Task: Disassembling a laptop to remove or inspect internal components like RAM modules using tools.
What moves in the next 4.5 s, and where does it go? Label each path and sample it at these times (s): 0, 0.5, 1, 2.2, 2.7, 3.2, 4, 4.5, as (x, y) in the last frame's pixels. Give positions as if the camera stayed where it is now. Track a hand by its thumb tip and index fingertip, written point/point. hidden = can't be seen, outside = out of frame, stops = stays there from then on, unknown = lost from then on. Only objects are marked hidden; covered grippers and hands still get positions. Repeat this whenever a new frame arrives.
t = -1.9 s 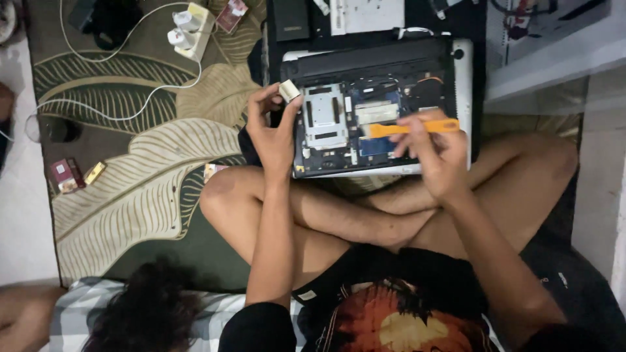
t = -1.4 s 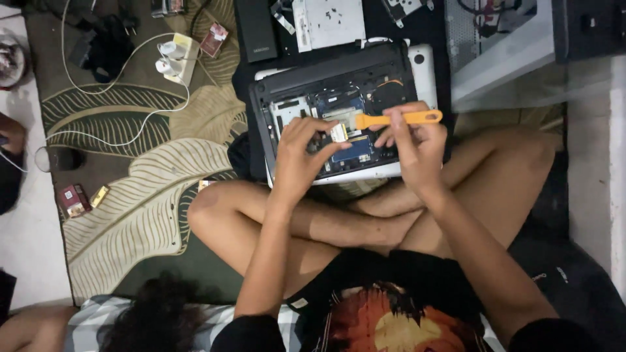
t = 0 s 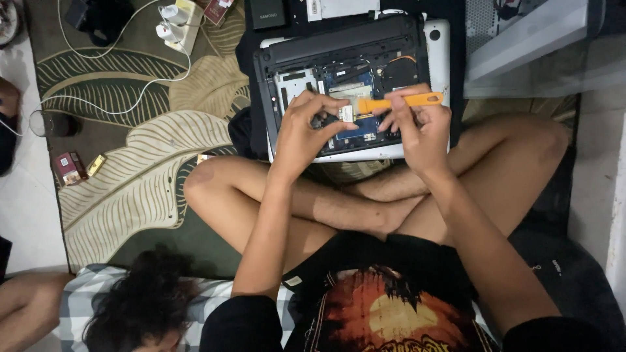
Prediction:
small white-labelled wireless card: (346, 113) (345, 113) (344, 114) (342, 107) (345, 110) (347, 111) (349, 111) (340, 91)
left hand: (354, 128)/(346, 104) (354, 126)/(344, 102) (353, 128)/(345, 103) (347, 118)/(343, 93) (344, 116)/(338, 88) (345, 118)/(336, 92) (346, 118)/(333, 101) (338, 104)/(333, 81)
right hand: (395, 99)/(385, 103) (399, 104)/(390, 107) (394, 104)/(385, 109) (395, 105)/(385, 107) (393, 102)/(384, 99) (388, 106)/(380, 105) (393, 104)/(385, 101) (409, 91)/(401, 85)

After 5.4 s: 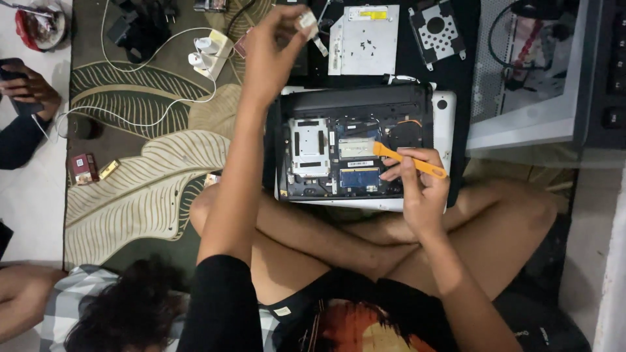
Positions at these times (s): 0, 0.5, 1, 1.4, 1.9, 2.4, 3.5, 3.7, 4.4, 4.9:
orange-handled brush: (408, 160) (408, 158) (414, 163) (422, 165) (420, 190) (408, 183) (416, 188) (411, 181) (364, 195) (364, 209)
small white-labelled wireless card: (307, 22) (320, 53) (320, 53) hidden hidden hidden hidden hidden hidden hidden
left hand: (308, 36)/(306, 12) (325, 52)/(319, 29) (342, 186)/(344, 174) (351, 195)/(349, 168) (355, 199)/(343, 158) (352, 199)/(342, 165) (348, 199)/(341, 170) (347, 198)/(341, 168) (342, 202)/(335, 164) (344, 203)/(335, 166)
right hand: (404, 161)/(402, 152) (402, 157)/(401, 150) (425, 159)/(408, 156) (443, 160)/(420, 161) (431, 167)/(423, 190) (418, 160)/(410, 180) (416, 168)/(403, 181) (402, 187)/(399, 193) (380, 182)/(369, 174) (373, 191)/(360, 177)

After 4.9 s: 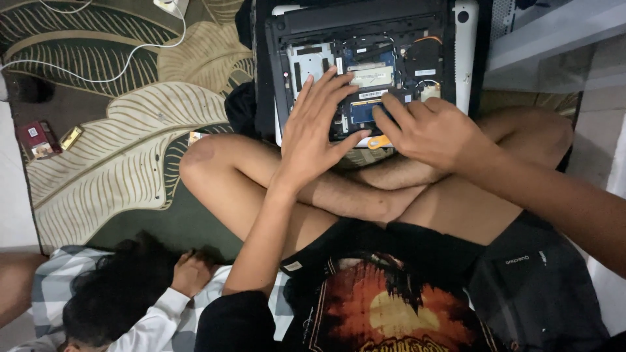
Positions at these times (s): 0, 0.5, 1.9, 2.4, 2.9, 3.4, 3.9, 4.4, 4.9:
orange-handled brush: (389, 138) (390, 147) (416, 99) (427, 93) (416, 102) (488, 81) (519, 214) (527, 281) (482, 139)
blue RAM module: (367, 111) (367, 111) (367, 111) (367, 111) (372, 116) (418, 95) (422, 173) (423, 207) (363, 75)
left hand: (367, 133)/(356, 88) (368, 132)/(357, 90) (371, 131)/(360, 102) (371, 130)/(359, 99) (371, 129)/(360, 103) (371, 125)/(358, 97) (399, 190)/(393, 141) (417, 207)/(422, 197) (368, 83)/(358, 49)
right hand: (400, 116)/(384, 100) (398, 124)/(380, 113) (408, 112)/(420, 97) (412, 103)/(420, 92) (392, 114)/(402, 97) (446, 96)/(462, 78) (462, 188)/(462, 180) (466, 216)/(480, 218) (467, 142)/(459, 133)

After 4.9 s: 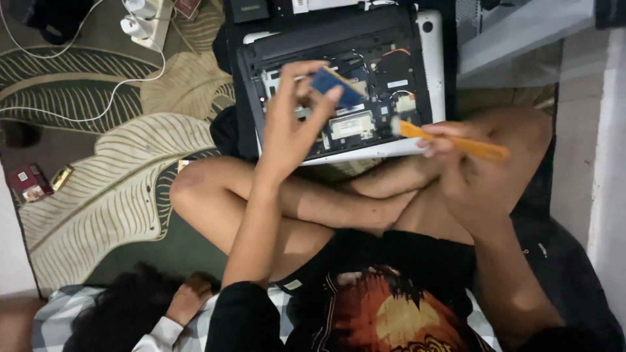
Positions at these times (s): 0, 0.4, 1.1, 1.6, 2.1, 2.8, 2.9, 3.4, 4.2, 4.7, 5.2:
orange-handled brush: (452, 141) (386, 139) (392, 127) (389, 108) (368, 111) (380, 116) (357, 132) (352, 139) (395, 121) (379, 133) (364, 143)
blue RAM module: (337, 88) (295, 79) hidden hidden hidden hidden hidden hidden hidden (282, 74) (286, 73)
left hand: (336, 97)/(323, 66) (296, 85)/(285, 53) (239, 268)/(231, 255) (248, 270)/(247, 267) (225, 278)/(226, 279) (218, 281)/(215, 285) (217, 281)/(215, 285) (217, 282)/(214, 285) (231, 249)/(232, 247) (284, 80)/(277, 55) (291, 75)/(284, 50)
right hand: (438, 144)/(429, 136) (374, 139)/(362, 126) (372, 131)/(363, 134) (369, 117)/(365, 119) (353, 120)/(349, 122) (365, 120)/(364, 122) (354, 130)/(348, 136) (366, 129)/(343, 130) (384, 124)/(376, 124) (374, 126)/(362, 129) (366, 137)/(349, 133)

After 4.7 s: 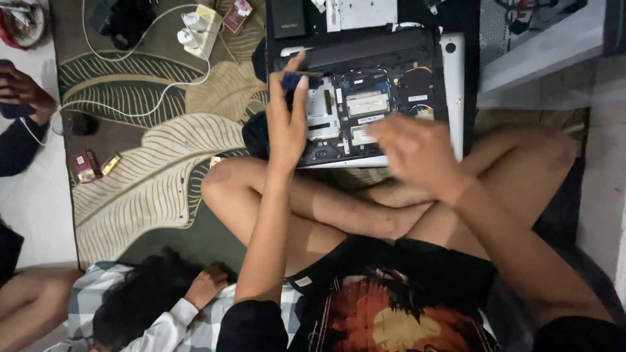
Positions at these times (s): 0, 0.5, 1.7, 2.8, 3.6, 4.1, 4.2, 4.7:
orange-handled brush: (390, 141) (376, 150) (400, 142) (391, 133) (437, 144) (462, 121) (422, 154) (439, 115)
blue RAM module: (302, 81) (307, 81) (310, 83) (310, 85) (317, 86) stops
left hand: (304, 87)/(300, 65) (311, 83)/(307, 61) (316, 86)/(309, 82) (315, 86)/(310, 81) (320, 89)/(312, 91) (324, 88)/(317, 90) stops
right hand: (386, 134)/(374, 136) (378, 144)/(361, 140) (396, 135)/(380, 128) (381, 142)/(368, 140) (428, 147)/(413, 136) (452, 133)/(438, 120) (427, 155)/(410, 142) (427, 122)/(417, 122)

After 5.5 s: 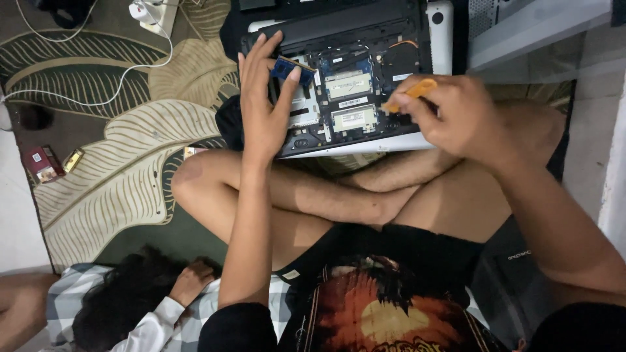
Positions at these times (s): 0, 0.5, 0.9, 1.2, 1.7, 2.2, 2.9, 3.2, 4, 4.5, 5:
orange-handled brush: (411, 95) (401, 92) (438, 86) (446, 62) (438, 41) (413, 52) (394, 27) (436, 21) (409, 61) (402, 79) (407, 80)
right hand: (404, 97)/(395, 99) (399, 95)/(391, 98) (435, 88)/(417, 87) (431, 72)/(418, 77) (422, 50)/(406, 58) (403, 60)/(392, 62) (395, 23)/(383, 36) (429, 38)/(423, 38) (410, 64)/(388, 55) (411, 72)/(386, 55) (404, 65)/(385, 56)

